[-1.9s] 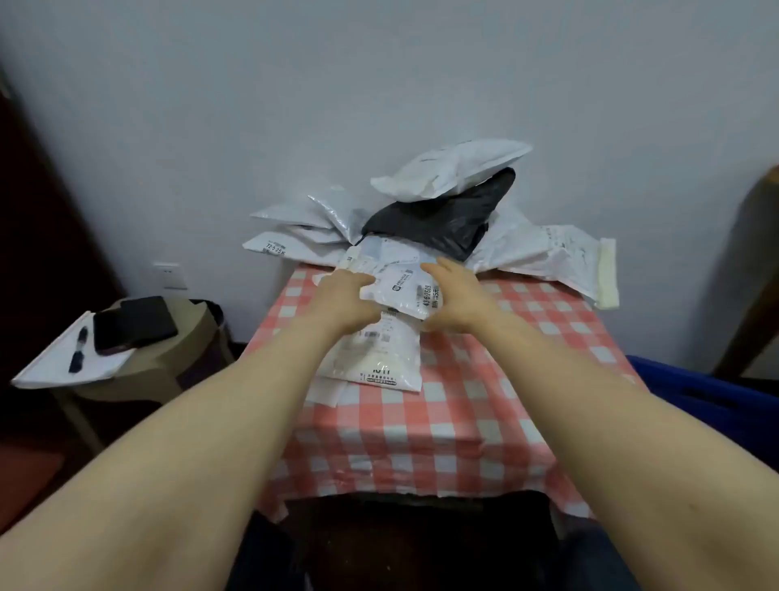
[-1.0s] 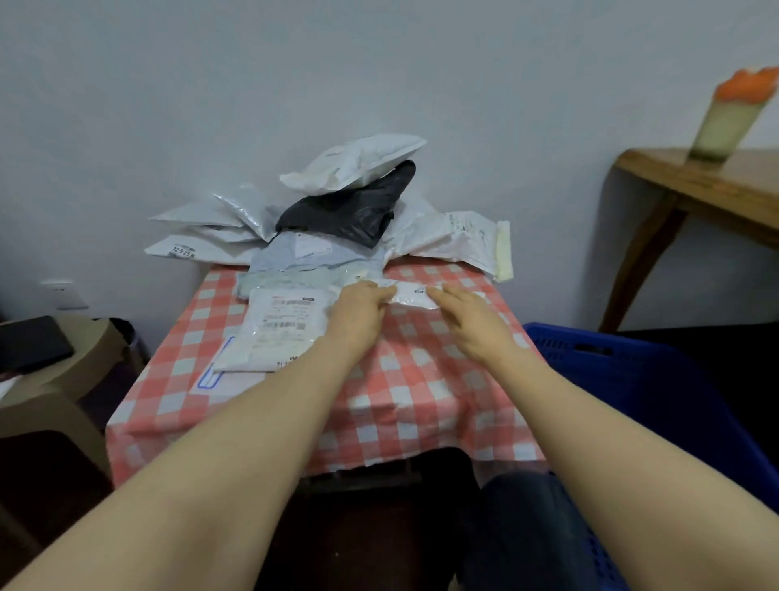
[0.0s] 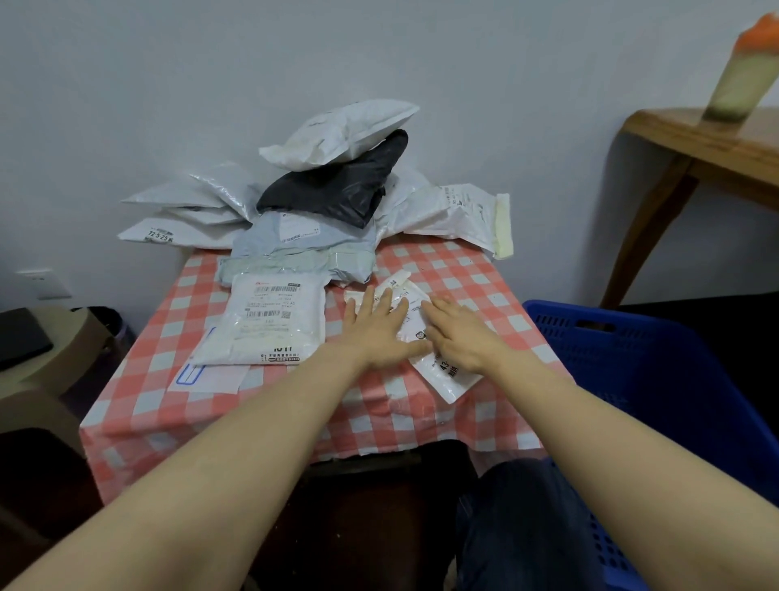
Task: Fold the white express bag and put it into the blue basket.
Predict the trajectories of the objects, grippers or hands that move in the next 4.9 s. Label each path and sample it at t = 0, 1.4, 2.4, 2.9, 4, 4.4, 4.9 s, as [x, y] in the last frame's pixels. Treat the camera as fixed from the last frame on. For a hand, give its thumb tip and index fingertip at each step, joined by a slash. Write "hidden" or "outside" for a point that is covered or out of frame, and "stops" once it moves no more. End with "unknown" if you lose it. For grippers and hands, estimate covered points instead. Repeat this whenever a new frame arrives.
small white express bag: [417, 334] [413, 337] [408, 340] [414, 322] [390, 290] [394, 318] [394, 340]
left hand: [429, 341]/[406, 296] [434, 357]/[404, 332] [416, 343]/[377, 301] [414, 329]/[364, 299] [386, 325]/[381, 306] [389, 322]/[346, 285] [383, 349]/[376, 342]
right hand: [428, 324]/[423, 299] [421, 327]/[414, 324] [396, 315]/[394, 300] [420, 311]/[418, 303] [398, 311]/[405, 302] [403, 326]/[412, 319] [403, 353]/[397, 329]

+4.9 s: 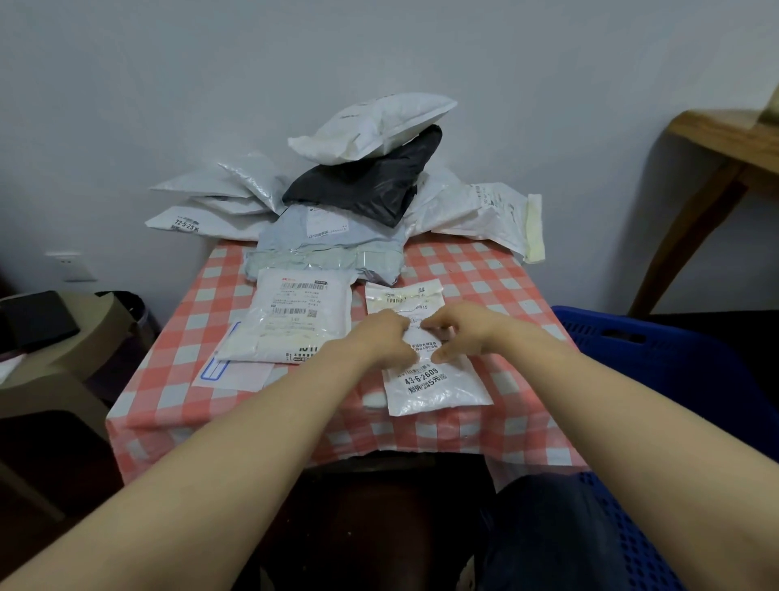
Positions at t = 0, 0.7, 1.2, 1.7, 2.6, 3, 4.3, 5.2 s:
small white express bag: [422, 345] [424, 337] [421, 330] [418, 324] [421, 330] [424, 342] [422, 339] [419, 336]
left hand: [411, 353]/[403, 346] [415, 344]/[413, 327] [405, 332]/[407, 334] [403, 334]/[401, 327] [402, 331]/[380, 309] [405, 346]/[396, 347] [417, 360]/[400, 359] [415, 378]/[398, 358]
right hand: [431, 358]/[424, 333] [442, 349]/[427, 329] [438, 352]/[437, 345] [431, 337]/[442, 314] [434, 336]/[442, 312] [440, 339]/[432, 333] [433, 357]/[427, 342] [431, 351]/[427, 341]

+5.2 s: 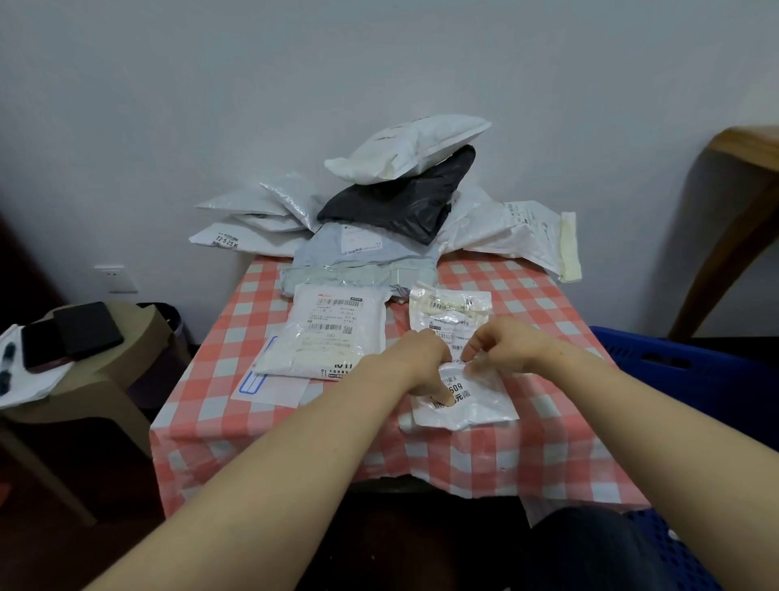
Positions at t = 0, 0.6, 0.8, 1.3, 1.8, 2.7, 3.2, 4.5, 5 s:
left hand: [453, 399]/[435, 378] [437, 373]/[446, 369] [437, 382]/[425, 371] [428, 364]/[433, 368] [441, 374]/[446, 348] [435, 368]/[431, 371] [442, 366]/[444, 356] [433, 360]/[442, 360] [446, 358]/[428, 371]
right hand: [469, 371]/[465, 361] [473, 363]/[461, 357] [469, 369]/[461, 358] [462, 360]/[440, 328] [458, 353]/[469, 346] [475, 361]/[472, 370] [466, 350]/[470, 352] [473, 354]/[466, 351] [464, 357]/[463, 358]

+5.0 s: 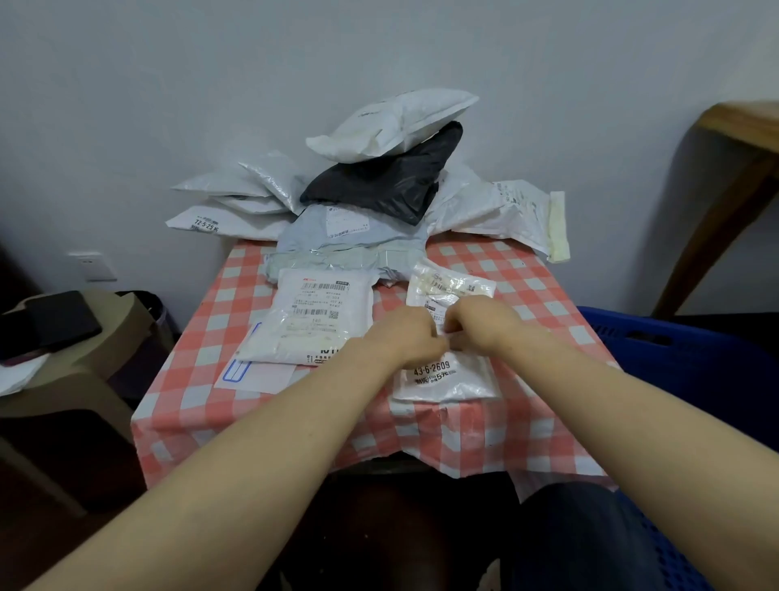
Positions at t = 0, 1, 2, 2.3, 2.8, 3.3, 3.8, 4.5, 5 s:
left hand: [435, 340]/[416, 353] [435, 340]/[432, 316] [437, 341]/[433, 350] [439, 338]/[432, 337] [433, 331]/[431, 326] [443, 342]/[438, 337] [433, 329]/[439, 328] [451, 359]/[443, 354] [444, 362]/[440, 363]
right hand: [452, 339]/[451, 340] [454, 321]/[451, 308] [460, 340]/[454, 333] [459, 331]/[454, 333] [460, 338]/[453, 332] [452, 325]/[453, 322] [466, 332]/[459, 328] [467, 350]/[456, 343] [459, 372]/[451, 343]

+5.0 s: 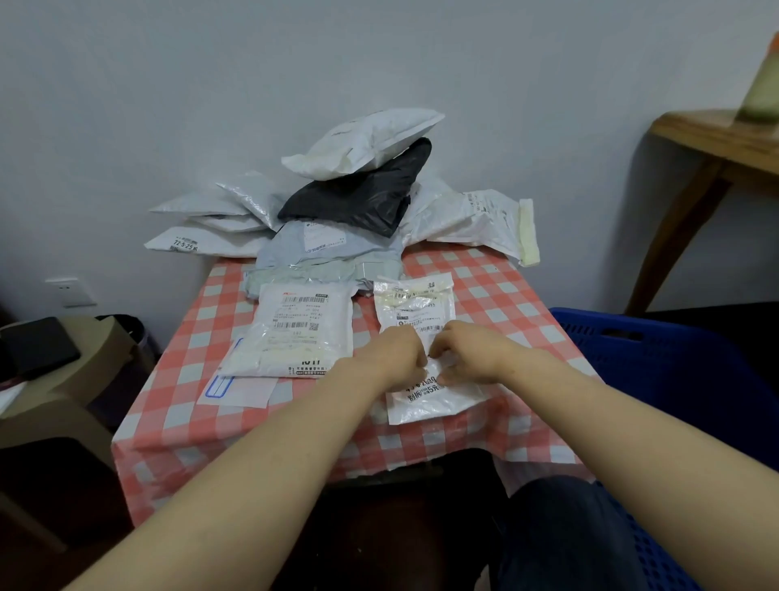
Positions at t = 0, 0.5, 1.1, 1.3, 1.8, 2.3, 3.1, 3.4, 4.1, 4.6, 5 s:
left hand: [421, 365]/[417, 366] [423, 365]/[425, 354] [409, 356]/[416, 352] [402, 360]/[423, 348] [408, 353]/[398, 358] [416, 361]/[414, 359] [423, 383]/[420, 363] [420, 361]/[416, 370] [414, 377]/[403, 350] [431, 342]/[413, 296] [433, 342]/[409, 308]
right hand: [435, 374]/[427, 347] [435, 348]/[430, 354] [433, 344]/[426, 348] [435, 344]/[422, 340] [427, 349]/[414, 336] [429, 369]/[424, 351] [433, 383]/[422, 350] [428, 363]/[426, 354] [420, 364]/[420, 345] [415, 320]/[411, 312] [426, 317]/[417, 307]

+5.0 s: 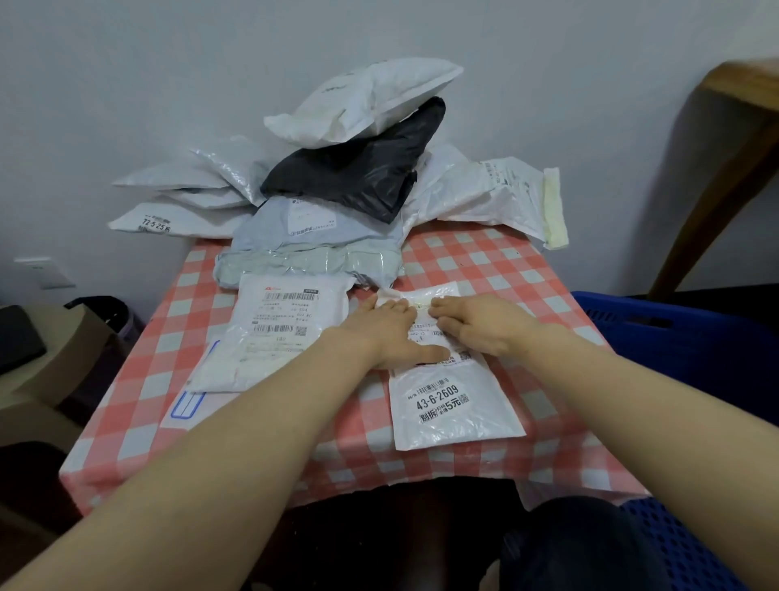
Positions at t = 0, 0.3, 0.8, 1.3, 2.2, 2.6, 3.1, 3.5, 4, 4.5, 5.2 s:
small white express bag: [441, 363] [439, 366] [443, 368] [443, 340] [434, 372] [437, 370] [434, 371] [435, 406] [445, 371] [439, 371] [448, 350]
left hand: [446, 350]/[416, 304] [445, 356]/[419, 307] [419, 342]/[396, 328] [421, 331]/[409, 318] [425, 371]/[413, 322] [428, 324]/[419, 287] [428, 334]/[409, 300] [430, 378]/[415, 337] [447, 349]/[429, 310] [438, 371]/[425, 330] [452, 359]/[438, 319]
right hand: [438, 318]/[426, 304] [430, 320]/[435, 310] [442, 347]/[462, 334] [432, 339]/[430, 311] [412, 357]/[426, 323] [431, 308]/[431, 290] [431, 331]/[433, 302] [447, 378]/[444, 341] [459, 337]/[461, 302] [458, 378]/[454, 340] [465, 367]/[460, 326]

